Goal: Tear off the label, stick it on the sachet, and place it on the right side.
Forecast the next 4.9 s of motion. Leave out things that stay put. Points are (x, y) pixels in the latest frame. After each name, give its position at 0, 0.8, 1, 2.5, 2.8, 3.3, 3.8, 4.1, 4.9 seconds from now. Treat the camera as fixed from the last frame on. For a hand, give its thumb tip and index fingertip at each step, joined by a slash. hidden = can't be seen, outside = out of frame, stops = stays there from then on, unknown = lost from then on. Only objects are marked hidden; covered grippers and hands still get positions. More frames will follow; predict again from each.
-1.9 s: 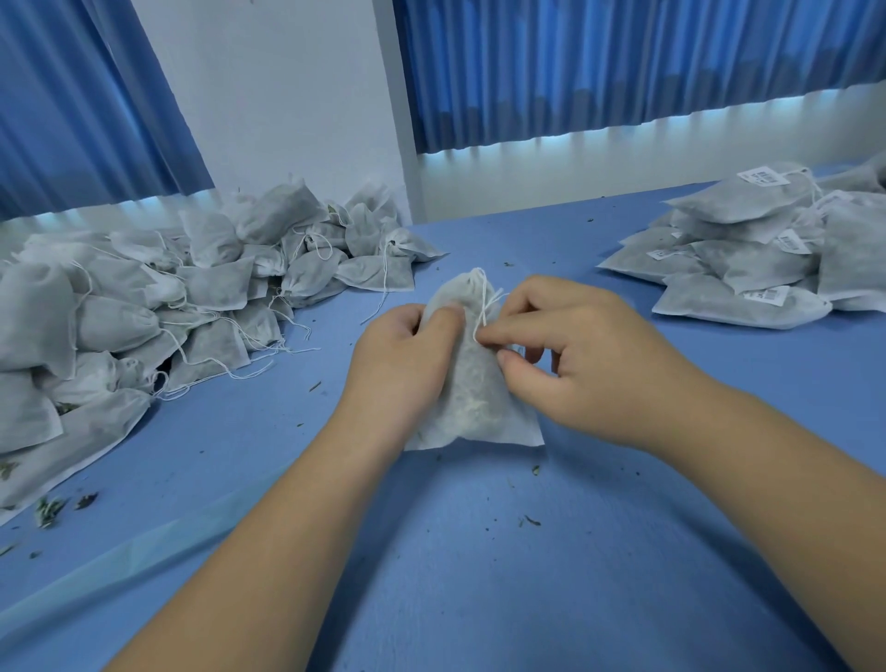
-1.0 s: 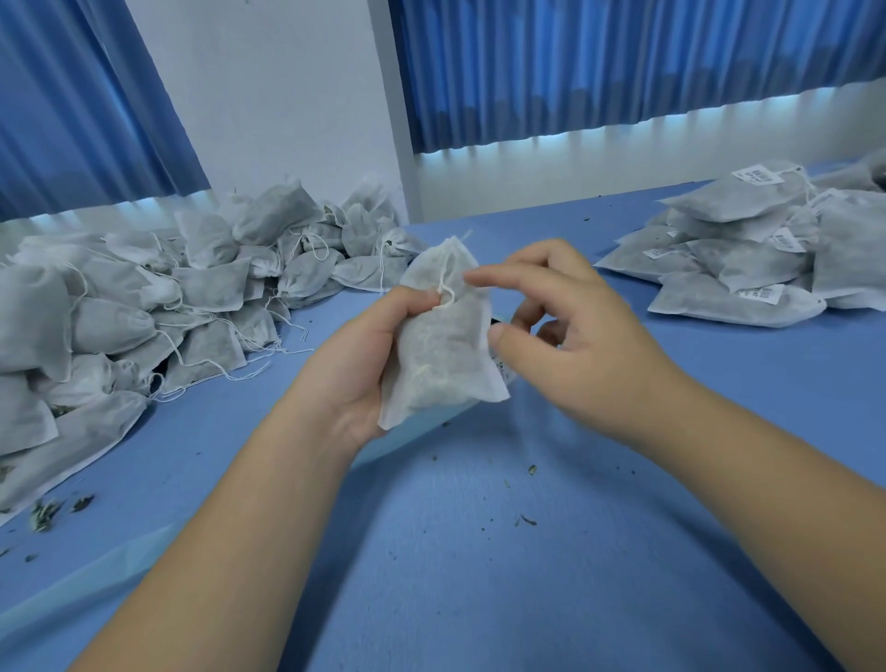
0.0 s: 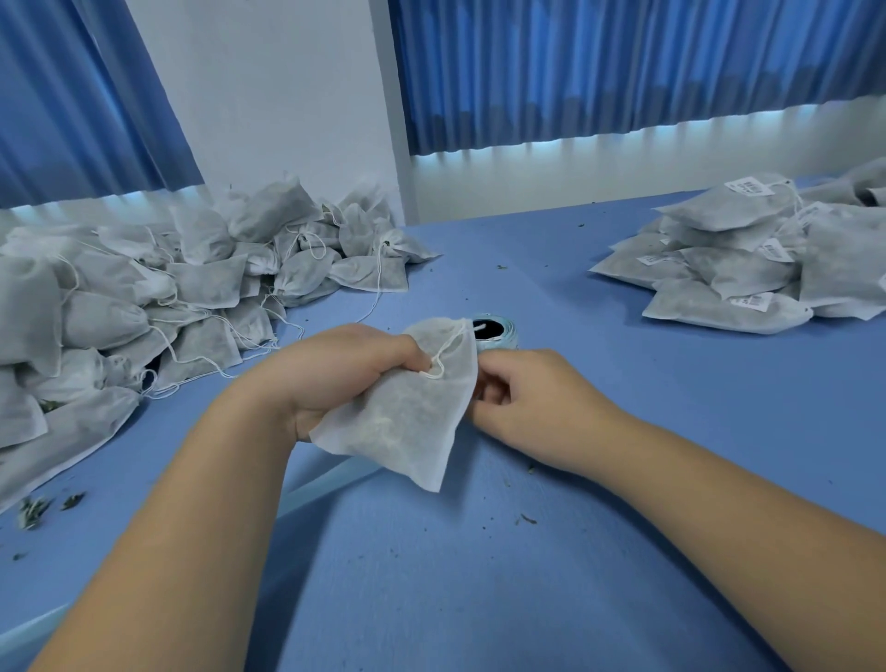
white drawstring sachet: (408, 405) (408, 420) (403, 420) (406, 430) (404, 430) (399, 430) (391, 425) (389, 425) (401, 390)
white barcode label: hidden hidden hidden hidden hidden (478, 381) (480, 392) (485, 392) (519, 314)
left hand: (433, 367)/(430, 385) (444, 385)/(426, 395) (435, 382)/(421, 397) (440, 391)/(418, 407) (437, 392)/(415, 406) (434, 390)/(413, 406) (420, 382)/(405, 396) (415, 381)/(396, 396) (430, 352)/(421, 367)
right hand: (461, 400)/(473, 407) (457, 403)/(464, 407) (480, 409)/(460, 403) (455, 407)/(489, 417) (478, 406)/(490, 417) (493, 397)/(494, 388) (496, 399)/(485, 392) (499, 407)/(479, 397) (534, 335)/(484, 316)

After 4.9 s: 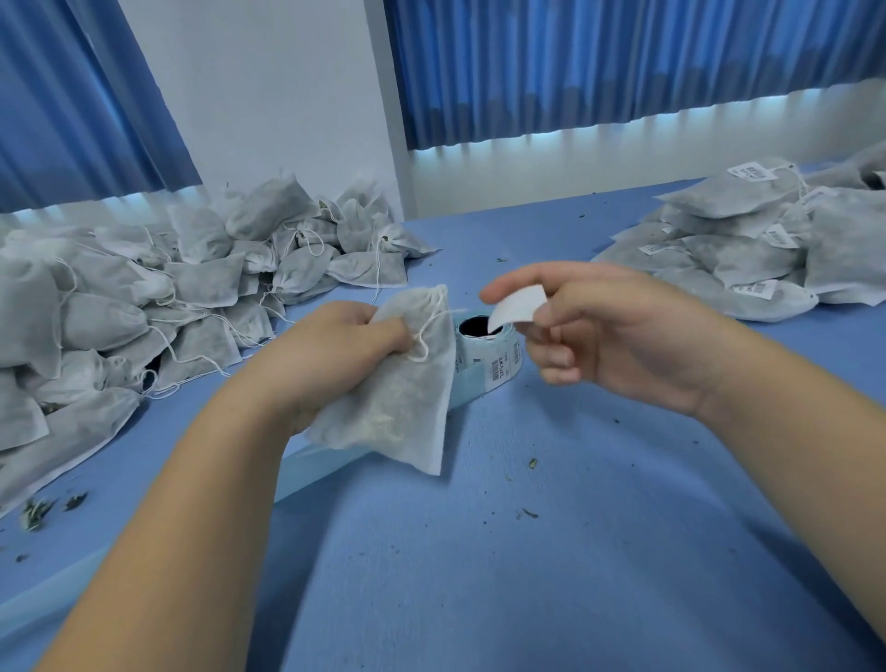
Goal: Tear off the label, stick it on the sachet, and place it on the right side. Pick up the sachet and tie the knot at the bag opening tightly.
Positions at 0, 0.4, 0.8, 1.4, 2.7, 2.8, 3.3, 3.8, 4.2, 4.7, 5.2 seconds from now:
white drawstring sachet: (399, 385) (479, 407) (494, 412) (474, 405) (490, 369) (490, 368) (495, 362) (538, 293) (856, 85) outside hidden
white barcode label: (516, 306) (522, 267) (513, 274) hidden (500, 331) (498, 324) (496, 321) (531, 252) outside outside hidden
left hand: (427, 346)/(419, 362) (491, 361)/(491, 369) (510, 387)/(495, 369) (479, 374)/(502, 365) (503, 281)/(498, 336) (489, 280)/(499, 334) (507, 335)/(508, 322) (503, 254)/(514, 277) (655, 206)/(659, 222) (633, 262)/(649, 265) (351, 310)/(362, 317)
right hand: (532, 327)/(480, 309) (533, 296)/(482, 272) (509, 298)/(483, 267) (512, 318)/(482, 315) (468, 358)/(468, 339) (472, 347)/(469, 337) (502, 288)/(489, 332) (518, 317)/(504, 314) (798, 160)/(799, 161) (646, 244)/(643, 245) (512, 258)/(507, 269)

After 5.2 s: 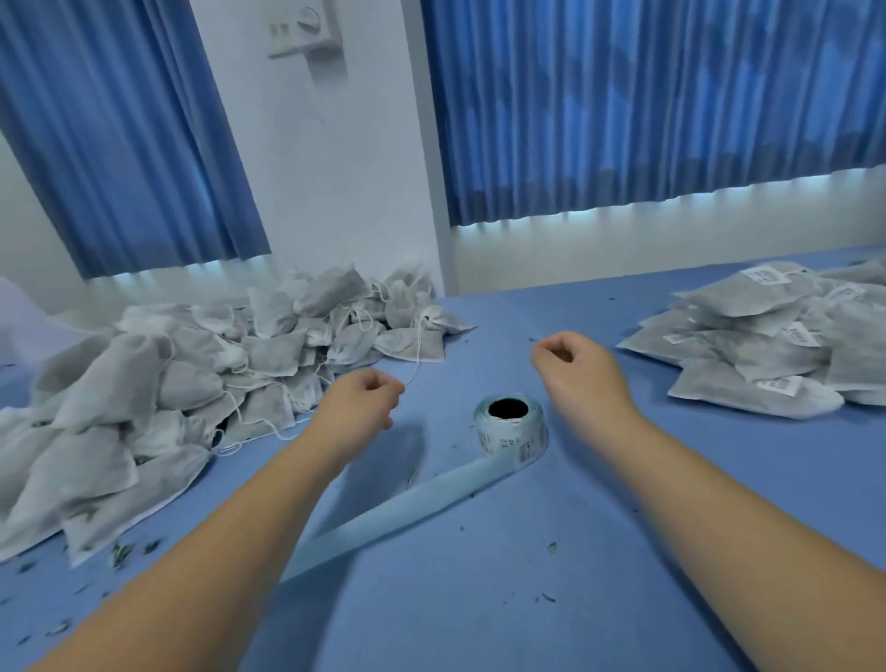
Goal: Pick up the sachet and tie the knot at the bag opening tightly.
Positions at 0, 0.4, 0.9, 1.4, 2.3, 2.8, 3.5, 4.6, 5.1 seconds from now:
white drawstring sachet: (442, 321) (442, 321) (447, 319) (448, 303) (464, 373) (467, 382) (432, 434) (462, 495) (477, 526)
left hand: (393, 389)/(402, 395) (386, 379)/(389, 370) (439, 331)/(439, 306) (433, 285)/(426, 292) (471, 352)/(475, 369) (493, 358)/(491, 351) (432, 296)/(445, 344) (501, 373)/(516, 399) (518, 382)/(514, 402)
right hand: (536, 350)/(532, 360) (538, 353)/(530, 384) (555, 353)/(529, 377) (530, 371)/(524, 389) (469, 402)/(482, 385) (504, 386)/(487, 379) (482, 358)/(487, 381) (508, 383)/(511, 405) (511, 384)/(517, 401)

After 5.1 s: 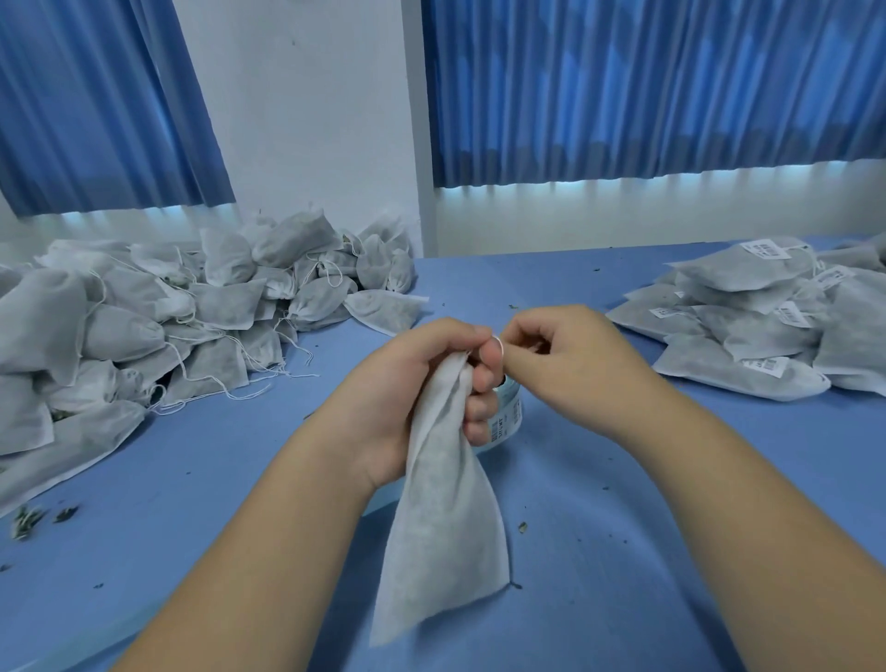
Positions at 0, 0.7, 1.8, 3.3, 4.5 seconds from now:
white drawstring sachet: (443, 506) (454, 491) (472, 480) (455, 488) (445, 486)
left hand: (500, 345)/(495, 368) (482, 346)/(482, 373) (492, 343)/(492, 366) (483, 338)/(487, 378) (493, 336)/(482, 370)
right hand: (491, 349)/(496, 368) (487, 343)/(487, 360) (499, 342)/(506, 352) (491, 350)/(482, 376) (493, 347)/(508, 367)

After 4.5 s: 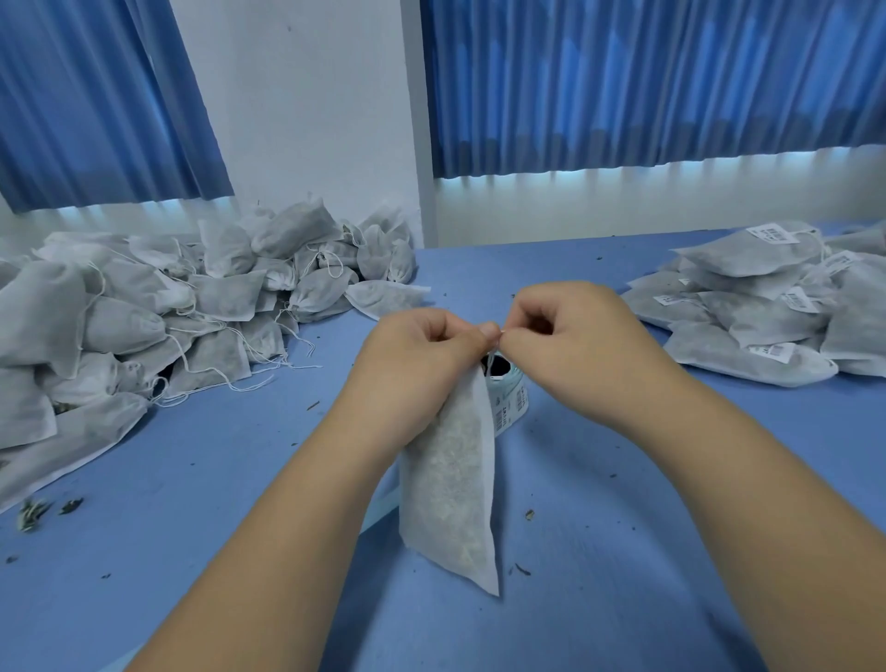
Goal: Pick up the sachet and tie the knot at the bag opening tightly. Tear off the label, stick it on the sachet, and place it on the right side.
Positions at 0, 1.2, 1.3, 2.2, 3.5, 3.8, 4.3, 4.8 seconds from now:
white drawstring sachet: (451, 474) (441, 467) (442, 470) (527, 483) (441, 395) (425, 472) (422, 486) (379, 467)
white barcode label: (511, 406) (511, 406) (511, 406) (511, 406) (511, 406) (505, 410) (496, 418) (487, 425)
left hand: (499, 323)/(488, 357) (475, 324)/(474, 356) (480, 327)/(474, 360) (548, 433)/(547, 420) (449, 355)/(444, 365) (463, 432)/(455, 437) (452, 431)/(439, 439) (407, 440)/(408, 442)
right hand: (499, 334)/(513, 353) (551, 329)/(562, 336) (557, 333)/(565, 337) (615, 279)/(629, 283) (536, 334)/(506, 322) (504, 419)/(473, 395) (488, 417)/(504, 400) (488, 406)/(485, 380)

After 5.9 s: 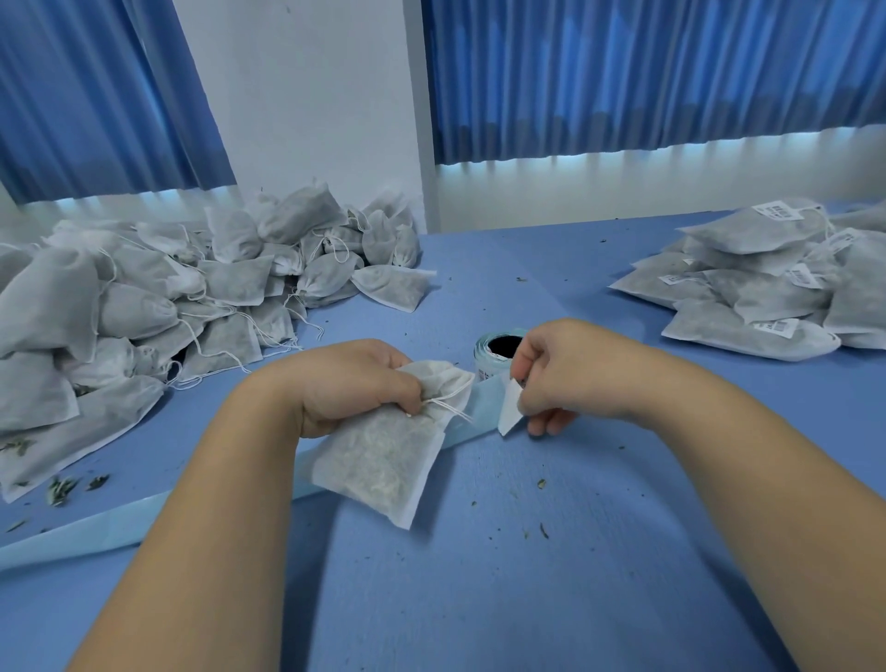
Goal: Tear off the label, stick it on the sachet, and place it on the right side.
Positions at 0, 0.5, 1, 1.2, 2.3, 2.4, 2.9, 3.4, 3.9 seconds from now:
white drawstring sachet: (392, 443) (427, 373) (493, 409) (492, 410) (464, 362) (462, 351) (499, 363) (538, 359) (865, 292)
white barcode label: (511, 407) (532, 295) (503, 261) (501, 260) (458, 313) (471, 315) (501, 332) (551, 319) outside
left hand: (420, 412)/(414, 414) (437, 342)/(447, 337) (497, 378)/(522, 356) (490, 382)/(530, 359) (465, 323)/(490, 312) (463, 312)/(482, 305) (493, 289)/(510, 311) (531, 301)/(547, 309) (867, 265)/(816, 269)
right hand: (527, 401)/(516, 384) (542, 316)/(508, 290) (511, 280)/(504, 275) (511, 279)/(504, 277) (514, 339)/(447, 333) (516, 320)/(471, 319) (490, 327)/(499, 344) (541, 285)/(518, 339) (863, 324)/(856, 326)

